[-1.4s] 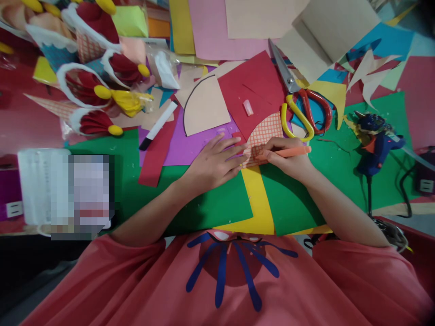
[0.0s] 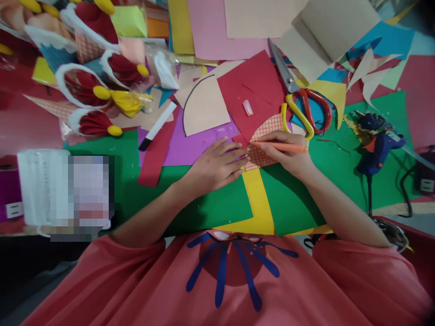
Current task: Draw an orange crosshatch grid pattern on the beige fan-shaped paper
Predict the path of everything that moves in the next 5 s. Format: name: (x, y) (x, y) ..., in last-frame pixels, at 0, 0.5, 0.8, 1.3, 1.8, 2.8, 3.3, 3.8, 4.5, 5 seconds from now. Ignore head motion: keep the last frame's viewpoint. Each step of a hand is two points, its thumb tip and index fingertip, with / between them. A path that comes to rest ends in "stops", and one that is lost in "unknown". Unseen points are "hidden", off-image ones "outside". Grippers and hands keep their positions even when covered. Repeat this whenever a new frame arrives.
orange marker pen: (278, 147) (277, 147) (277, 147) (296, 147) (280, 149) (281, 151) (283, 153) (290, 145) (275, 147) (276, 149)
right hand: (259, 145)/(255, 144) (258, 147)/(255, 146) (258, 147)/(255, 147) (269, 142)/(265, 146) (258, 147)/(256, 148) (259, 149)/(258, 153) (259, 154)/(262, 161) (264, 145)/(264, 154) (257, 149)/(251, 145) (256, 149)/(252, 148)

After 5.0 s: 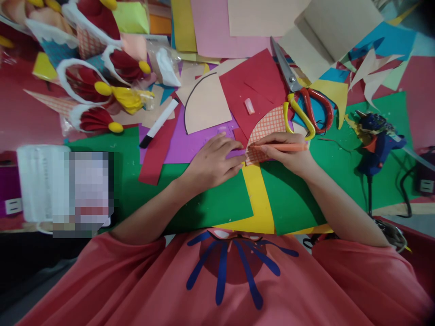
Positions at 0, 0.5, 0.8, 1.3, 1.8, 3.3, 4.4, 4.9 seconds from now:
right hand: (258, 148)/(253, 147) (258, 152)/(254, 152) (258, 149)/(254, 148) (260, 153)/(259, 159) (259, 154)/(259, 160) (256, 148)/(252, 149) (256, 152)/(253, 156) (256, 154)/(254, 160)

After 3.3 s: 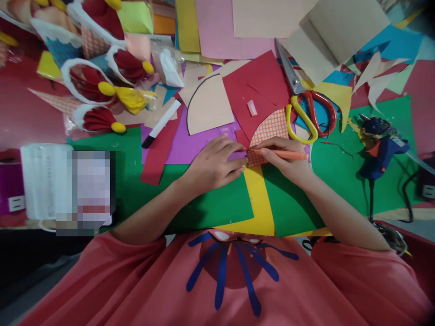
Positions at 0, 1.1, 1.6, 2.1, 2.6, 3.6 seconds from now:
orange marker pen: (279, 154) (279, 156) (280, 158) (285, 161) (278, 162) (278, 161)
right hand: (258, 151)/(254, 151) (258, 155)/(254, 158) (258, 156)/(256, 162) (260, 159)/(258, 165) (256, 160)/(254, 165) (255, 162)/(256, 168)

